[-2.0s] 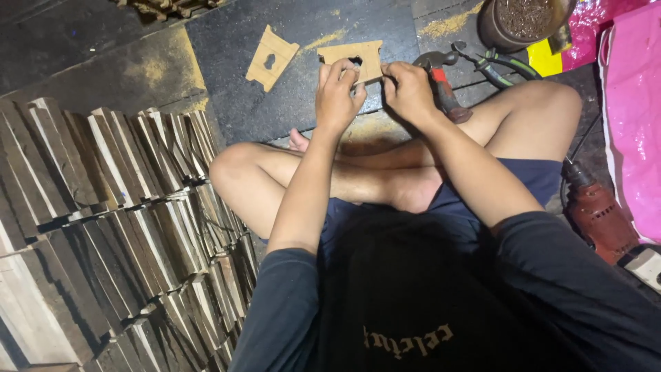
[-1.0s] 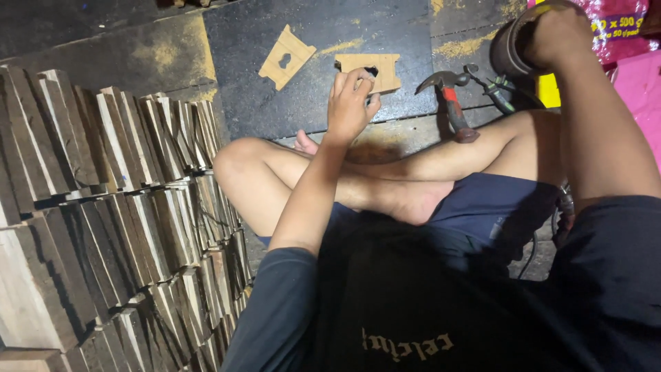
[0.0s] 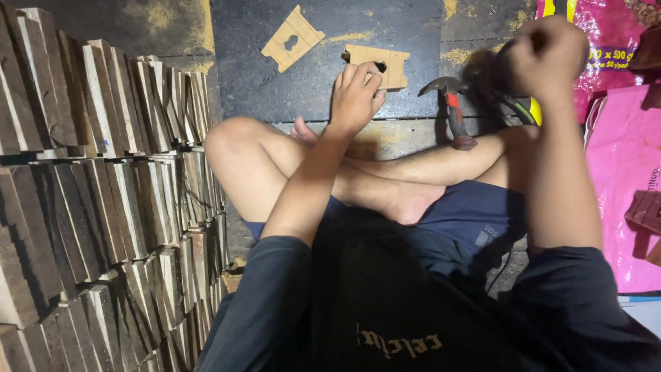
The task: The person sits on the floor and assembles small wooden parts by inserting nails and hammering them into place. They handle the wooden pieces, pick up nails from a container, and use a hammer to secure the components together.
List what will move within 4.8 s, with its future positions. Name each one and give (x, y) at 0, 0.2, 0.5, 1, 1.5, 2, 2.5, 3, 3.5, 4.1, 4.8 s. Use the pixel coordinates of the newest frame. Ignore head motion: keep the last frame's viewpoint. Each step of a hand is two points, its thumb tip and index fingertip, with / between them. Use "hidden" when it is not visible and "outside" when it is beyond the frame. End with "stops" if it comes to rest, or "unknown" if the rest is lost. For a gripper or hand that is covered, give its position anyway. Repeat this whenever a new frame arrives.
claw hammer with red and black handle: (452, 103) (452, 103) (452, 103) (452, 103) (452, 103) (452, 103) (452, 103) (462, 79) (423, 92) (428, 91) (431, 93)
right hand: (526, 40)/(524, 36) (420, 79)/(417, 77) (406, 83)/(404, 82) (401, 86)/(400, 79) (394, 84)/(392, 80) (406, 90)/(405, 79) (409, 93)/(412, 83) (455, 106)/(467, 79) (419, 116)/(425, 95) (423, 114)/(430, 93) (425, 119)/(434, 98)

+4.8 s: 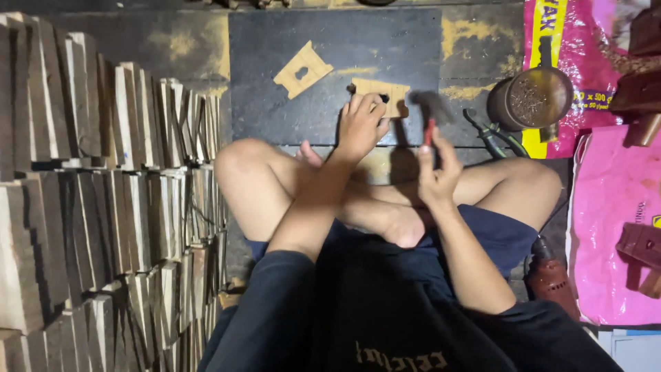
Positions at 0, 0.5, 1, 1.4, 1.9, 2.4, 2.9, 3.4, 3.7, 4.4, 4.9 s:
wooden assembly with side walls: (381, 98) (381, 95) (371, 74) (357, 97) (404, 94) (393, 90) (392, 92) (395, 85) (396, 85) (398, 92) (397, 94)
claw hammer with red and black handle: (430, 126) (471, 110) (456, 133) (456, 133) (456, 133) (456, 133) hidden hidden hidden (453, 126) (412, 122)
left hand: (387, 120)/(381, 115) (372, 122)/(364, 96) (342, 99)/(353, 97) (325, 112)/(350, 98) (344, 103)/(355, 90) (378, 113)/(375, 107) (378, 118)/(370, 110) (379, 119)/(371, 110) (379, 119)/(372, 111) (386, 120)/(377, 113) (385, 122)/(376, 115)
right hand: (424, 148)/(433, 130) (462, 134)/(473, 114) (542, 107)/(566, 84) (511, 114)/(535, 100) (518, 113)/(536, 99) (539, 88)/(537, 89) (404, 109)/(399, 106) (395, 112)/(389, 106) (390, 111)/(388, 108) (455, 152)/(469, 134) (407, 141)/(414, 124)

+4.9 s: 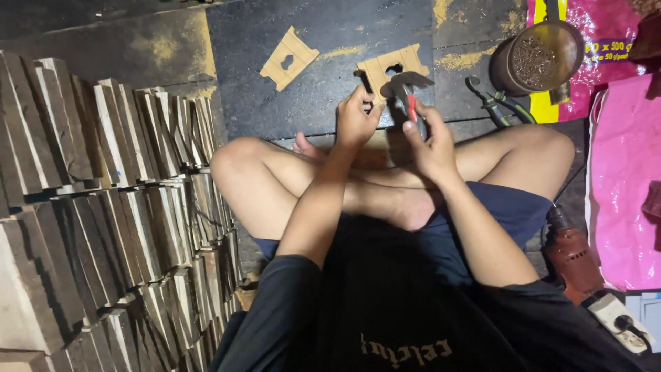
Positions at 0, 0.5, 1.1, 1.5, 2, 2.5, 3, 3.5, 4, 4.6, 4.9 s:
wooden assembly with side walls: (393, 72) (389, 73) (390, 73) (385, 76) (385, 76) (384, 80) (359, 117) (359, 117) (359, 117) (373, 125) (378, 115)
flat wooden panel with keyhole: (289, 59) (289, 59) (289, 59) (289, 59) (289, 59) (289, 59) (289, 59) (288, 66) (366, 110) (370, 114) (376, 108)
claw hammer with red and black handle: (410, 103) (423, 99) (409, 109) (416, 105) (400, 114) (456, 105) (463, 117) (469, 112) (475, 112) stops
left hand: (382, 105)/(372, 98) (383, 105)/(373, 100) (380, 108)/(371, 103) (380, 110)/(370, 104) (378, 109)/(369, 103) (375, 103)/(363, 96) (331, 64)/(325, 64) (305, 83)/(269, 60) (382, 106)/(369, 103) (362, 129)/(372, 73) (370, 131)/(375, 85)
right hand: (406, 124)/(413, 106) (415, 120)/(426, 100) (402, 127)/(407, 115) (412, 123)/(418, 108) (396, 132)/(401, 113) (450, 129)/(462, 104) (457, 139)/(466, 114) (468, 132)/(484, 109) (363, 163)/(377, 94) (378, 138)/(376, 85) (528, 50)/(528, 35)

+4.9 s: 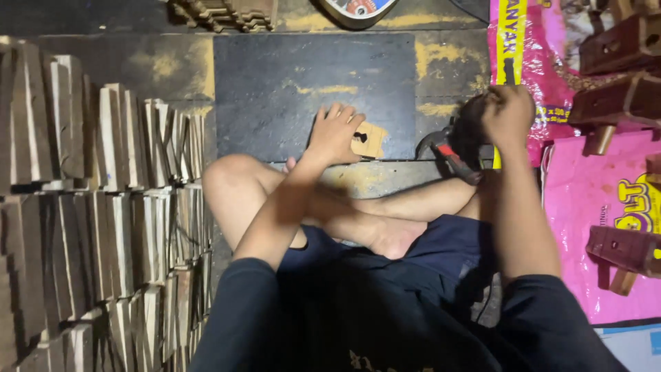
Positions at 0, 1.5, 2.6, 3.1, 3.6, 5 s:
wooden assembly with side walls: (362, 144) (363, 131) stops
left hand: (354, 158)/(361, 118) (366, 148)/(369, 111) (366, 147)/(372, 118) stops
right hand: (491, 103)/(490, 91) (521, 106)/(525, 109) (418, 127)/(414, 115) (495, 114)/(497, 104) (497, 110)/(496, 100) (489, 119)/(494, 103)

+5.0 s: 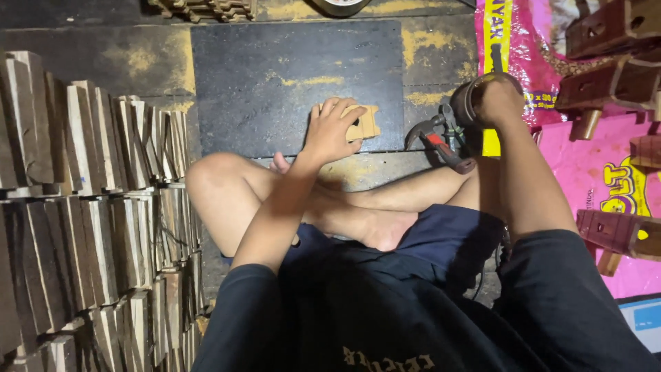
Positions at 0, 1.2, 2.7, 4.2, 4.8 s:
claw hammer with red and black handle: (436, 142) (436, 142) (436, 142) (413, 134) (388, 138)
right hand: (476, 108)/(480, 92) (497, 91)/(500, 86) (374, 130)/(366, 114) (412, 154)/(417, 139) (387, 156)/(390, 141)

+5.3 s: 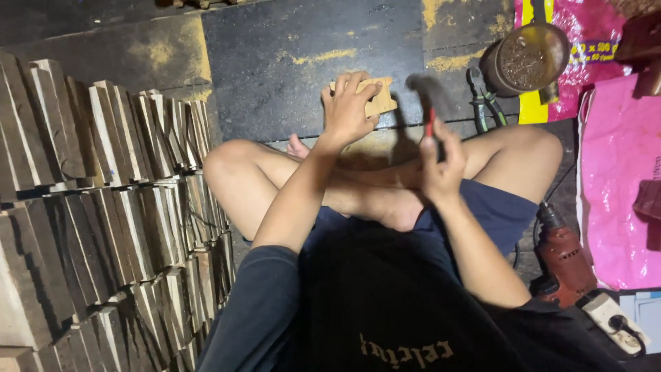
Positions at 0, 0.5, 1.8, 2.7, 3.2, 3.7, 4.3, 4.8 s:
wooden assembly with side walls: (370, 100) (369, 99) (366, 100) (369, 88) (372, 84) (368, 84) (364, 88) (369, 84)
flat wooden panel with keyhole: (370, 96) (369, 95) (363, 95) (368, 83) (371, 78) (367, 78) (362, 82) (368, 77)
claw hammer with red and black handle: (429, 116) (416, 122) (436, 133) (432, 128) stops
left hand: (375, 117)/(378, 92) (376, 119)/(377, 96) (377, 124)/(388, 90) (346, 116)/(371, 75) (358, 108)/(359, 88) (352, 105)/(357, 84) (339, 107)/(345, 65) (346, 106)/(351, 68)
right hand: (426, 141)/(432, 124) (418, 142)/(419, 126) (441, 151)/(442, 137) (538, 59)/(540, 51) (543, 58)/(541, 54) (523, 70)/(527, 51) (538, 53)/(534, 42) (538, 53)/(521, 25)

